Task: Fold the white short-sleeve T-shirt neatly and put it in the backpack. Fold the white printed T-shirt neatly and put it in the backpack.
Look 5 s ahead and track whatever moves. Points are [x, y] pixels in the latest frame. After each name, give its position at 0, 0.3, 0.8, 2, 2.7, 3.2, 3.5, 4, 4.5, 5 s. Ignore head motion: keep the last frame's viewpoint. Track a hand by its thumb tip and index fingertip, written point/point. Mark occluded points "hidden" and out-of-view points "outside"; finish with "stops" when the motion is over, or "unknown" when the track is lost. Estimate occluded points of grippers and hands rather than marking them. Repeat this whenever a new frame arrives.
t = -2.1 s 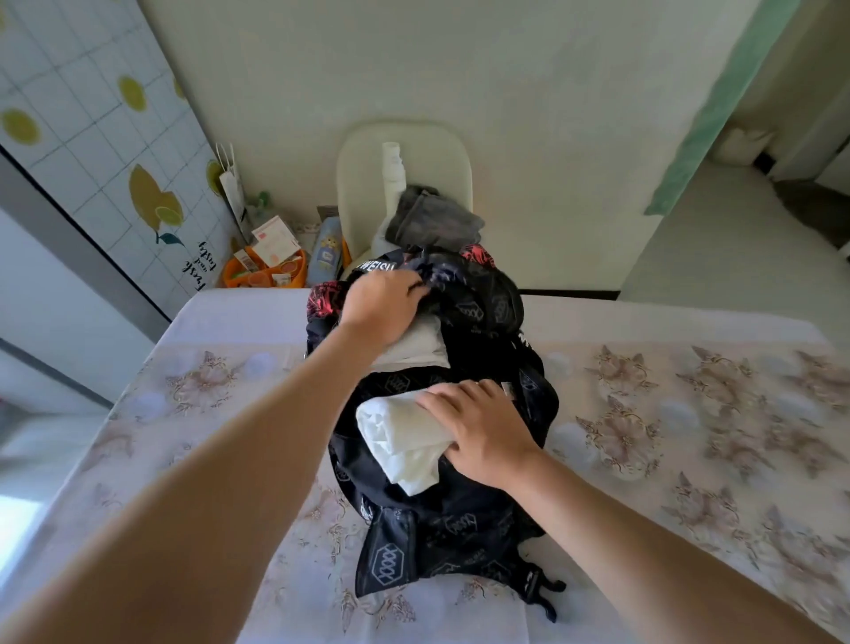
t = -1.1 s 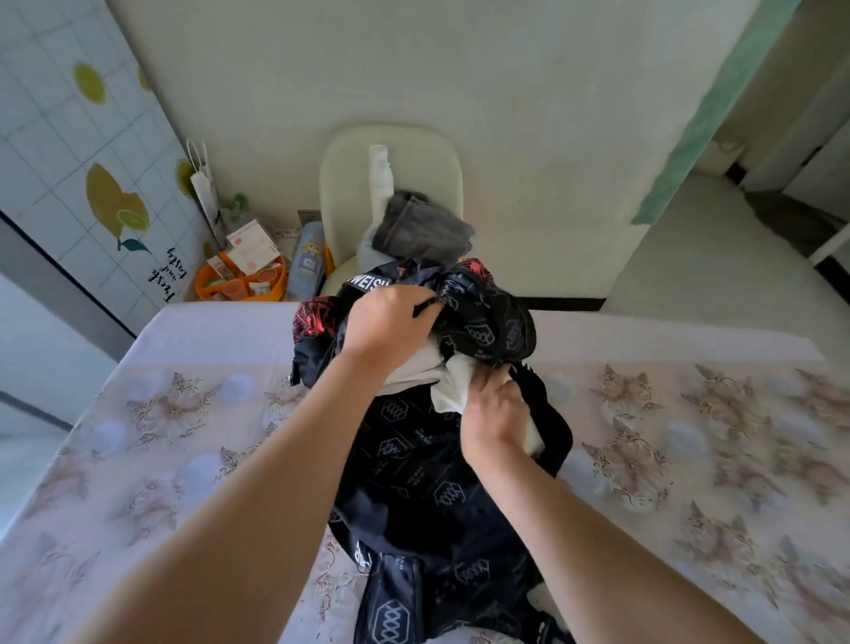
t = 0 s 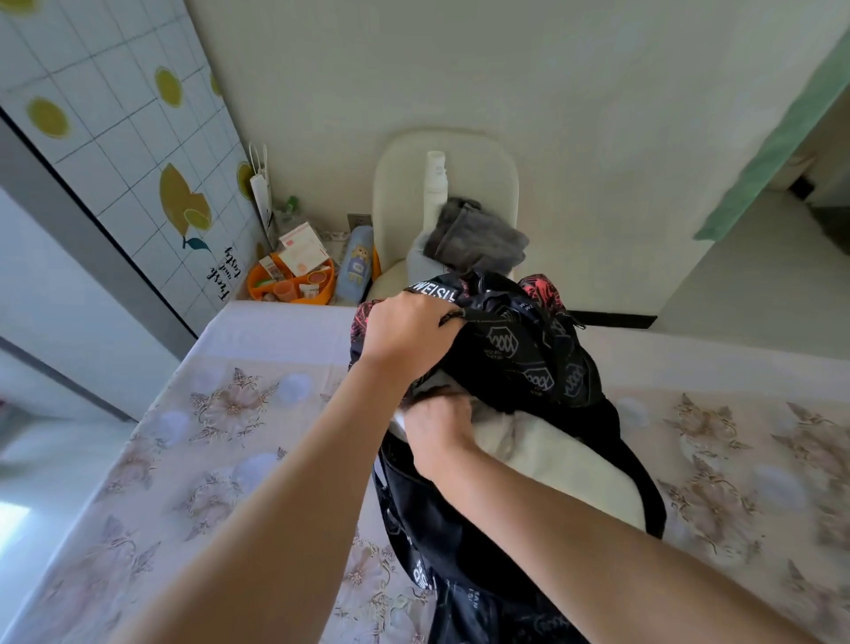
rolled white T-shirt: [571, 465] [571, 465] [571, 465] [547, 418] [500, 397] [487, 408] stops
off-white folded garment: [458, 418] [440, 442] [425, 418] [439, 422] stops
left hand: [456, 311]/[452, 315] [438, 342]/[451, 336] [438, 324]/[453, 310] [525, 325]/[525, 317] [525, 317]/[528, 305] [646, 392]/[643, 373] outside outside outside outside
right hand: [439, 421]/[423, 427] [476, 484]/[422, 407] [452, 432]/[416, 393] [539, 482]/[513, 408] [518, 441]/[500, 375] [695, 456]/[667, 442] outside outside outside outside

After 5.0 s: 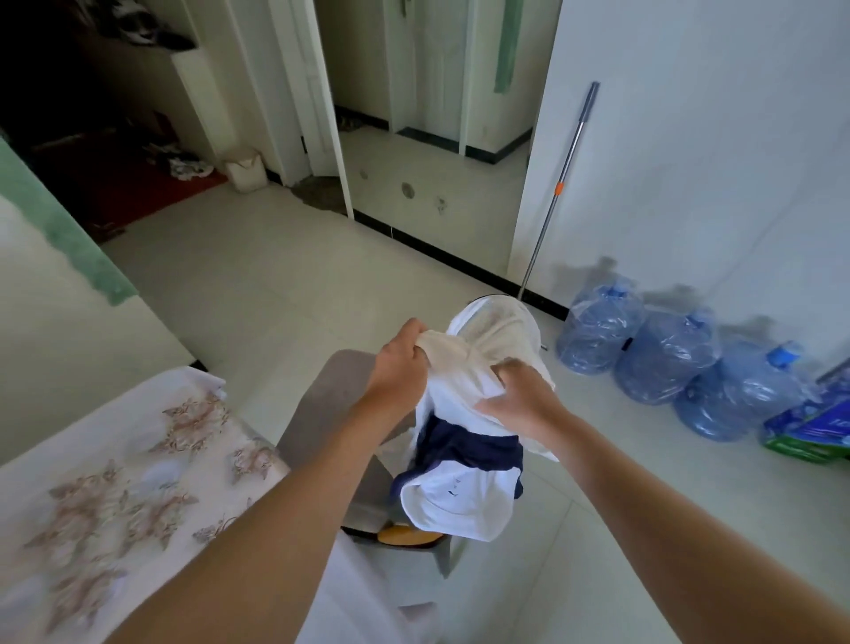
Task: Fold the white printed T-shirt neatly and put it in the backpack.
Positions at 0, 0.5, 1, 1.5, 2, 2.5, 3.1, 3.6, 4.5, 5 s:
white printed T-shirt: [478, 369] [479, 367] [450, 368] [302, 380] [223, 516] [237, 605] [200, 604] [225, 602] [157, 570] [131, 589]
left hand: [410, 348]/[431, 344] [401, 387]/[416, 376] [363, 402]/[352, 338] outside outside [56, 571]/[81, 554] outside [62, 600]/[79, 557] outside outside
right hand: [477, 401]/[487, 392] [425, 378]/[412, 359] [395, 356]/[387, 348] [130, 400]/[80, 374] [122, 588]/[112, 571] [150, 541]/[139, 550] [152, 513]/[117, 527] [149, 520]/[131, 501] outside outside

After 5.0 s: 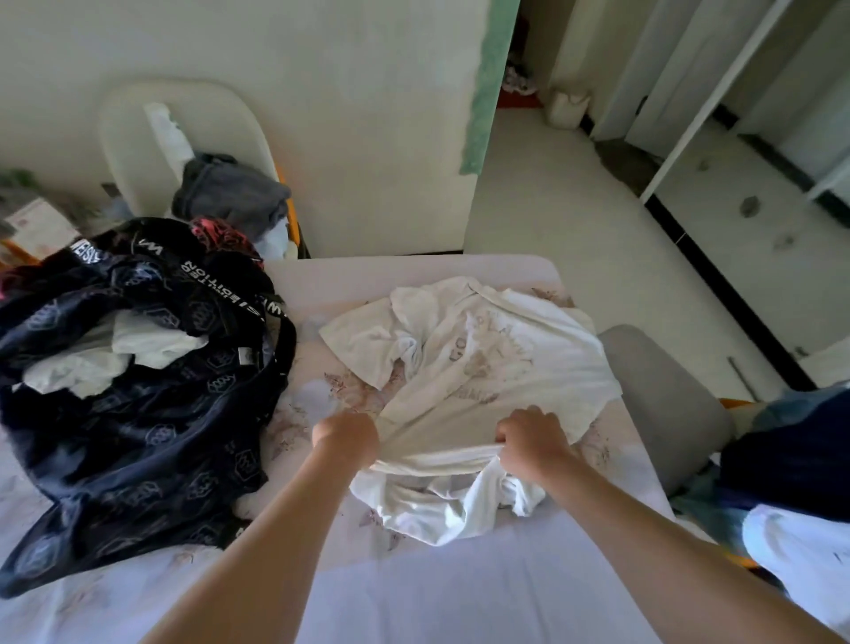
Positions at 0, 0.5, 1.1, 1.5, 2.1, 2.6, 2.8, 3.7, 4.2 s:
white printed T-shirt: [465, 398] [482, 415] [489, 433] [480, 419] [451, 438] [445, 418] [456, 401] [449, 414] [450, 429]
left hand: [356, 445]/[358, 438] [475, 496]/[472, 490] [404, 373]/[429, 350] [347, 383]/[349, 372] [371, 360]/[384, 337] [365, 307]/[364, 301] [386, 308]/[376, 275] [320, 488]/[338, 473] [463, 516]/[465, 489]
right hand: [513, 446]/[498, 440] [544, 489]/[532, 475] [442, 413]/[447, 403] [415, 405]/[409, 393] [470, 347]/[457, 342] [502, 301]/[503, 302] [485, 314]/[498, 281] [444, 492]/[426, 483] [573, 503]/[555, 503]

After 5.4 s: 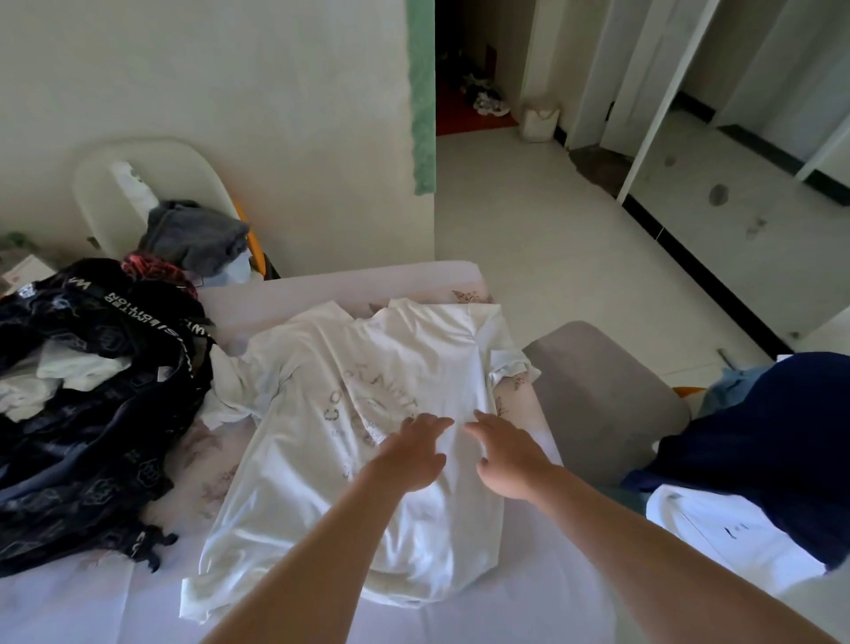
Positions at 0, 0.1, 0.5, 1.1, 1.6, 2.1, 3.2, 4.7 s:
white printed T-shirt: [372, 445] [372, 445] [370, 418] [374, 396] [377, 425] [376, 432] [375, 429] [367, 427]
left hand: [442, 452]/[452, 417] [440, 455]/[445, 416] [479, 373]/[484, 365] [476, 326]/[479, 327] [408, 342]/[406, 324] [359, 367]/[354, 361] [308, 312]/[311, 313] [384, 557]/[373, 516]
right hand: [485, 457]/[466, 423] [483, 451]/[463, 415] [518, 371]/[515, 351] [488, 310]/[483, 315] [429, 392]/[436, 371] [464, 388]/[438, 361] [423, 298]/[428, 300] [451, 545]/[436, 506]

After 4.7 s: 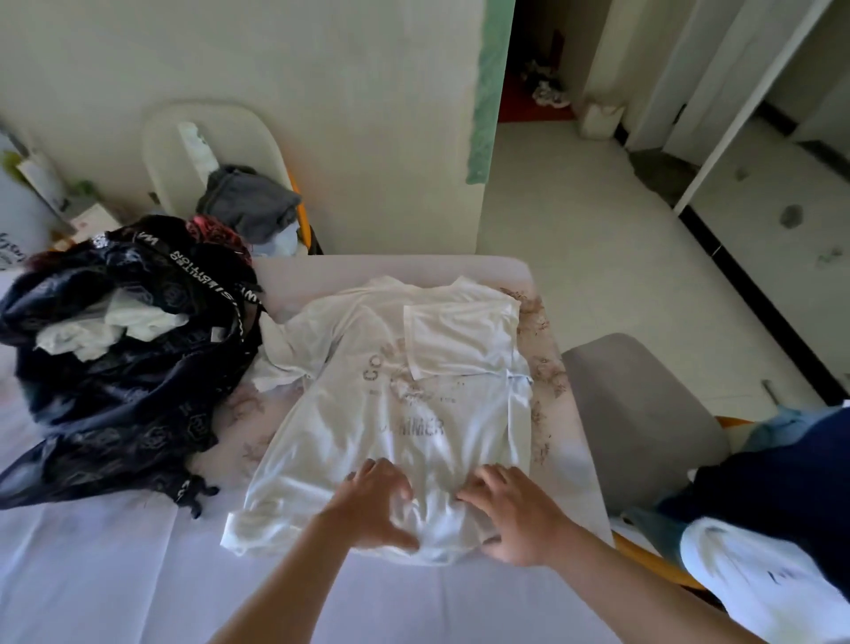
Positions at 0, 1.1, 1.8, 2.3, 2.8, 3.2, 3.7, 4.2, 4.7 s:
white printed T-shirt: [405, 414] [400, 398] [412, 398] [421, 457] [421, 457] [418, 439] [397, 437] [419, 431] [422, 429]
left hand: [416, 544]/[406, 502] [375, 454]/[375, 442] [350, 449]/[378, 444] [369, 507]/[391, 493] [305, 508]/[319, 507] [262, 392]/[285, 361] [285, 332]/[303, 327] [348, 384]/[358, 358] [334, 320]/[348, 311]
right hand: [482, 543]/[468, 502] [505, 413]/[505, 432] [479, 443]/[474, 438] [464, 500]/[465, 507] [336, 434]/[327, 415] [295, 382]/[292, 373] [322, 349]/[311, 336] [404, 352]/[422, 342] [422, 365]/[417, 343]

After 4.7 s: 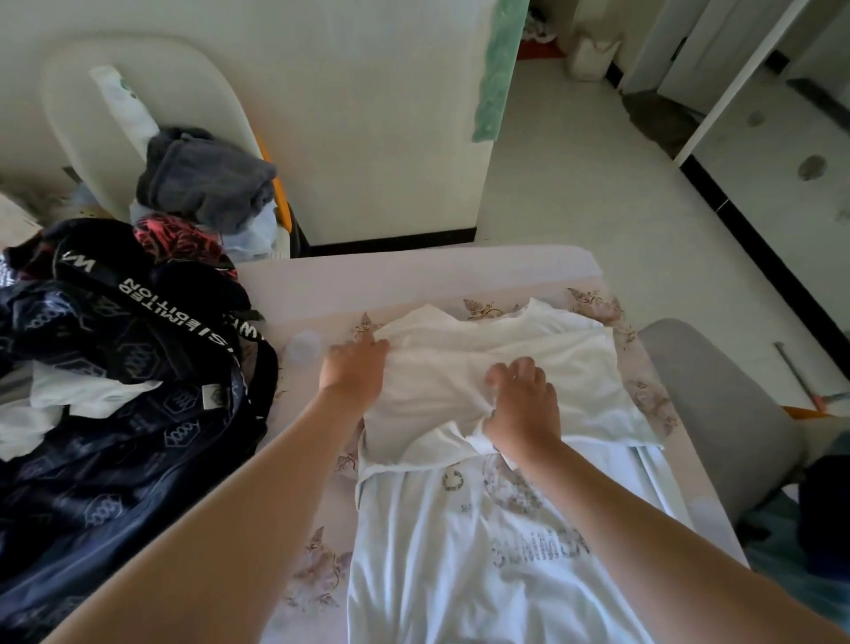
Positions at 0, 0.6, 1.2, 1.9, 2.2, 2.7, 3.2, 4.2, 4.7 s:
white printed T-shirt: [505, 491] [507, 495] [503, 494] [507, 508] [513, 559] [524, 580] outside [537, 516] [522, 509]
left hand: [371, 356]/[385, 340] [400, 452]/[395, 439] [378, 368]/[391, 348] [400, 455]/[402, 421] [472, 591]/[470, 575] outside outside [463, 544]/[451, 525] [386, 448]/[393, 446]
right hand: [503, 414]/[491, 383] [496, 391]/[489, 386] [501, 374]/[496, 357] [487, 443]/[476, 400] [575, 574]/[555, 526] outside outside [557, 516]/[549, 510] [516, 451]/[499, 438]

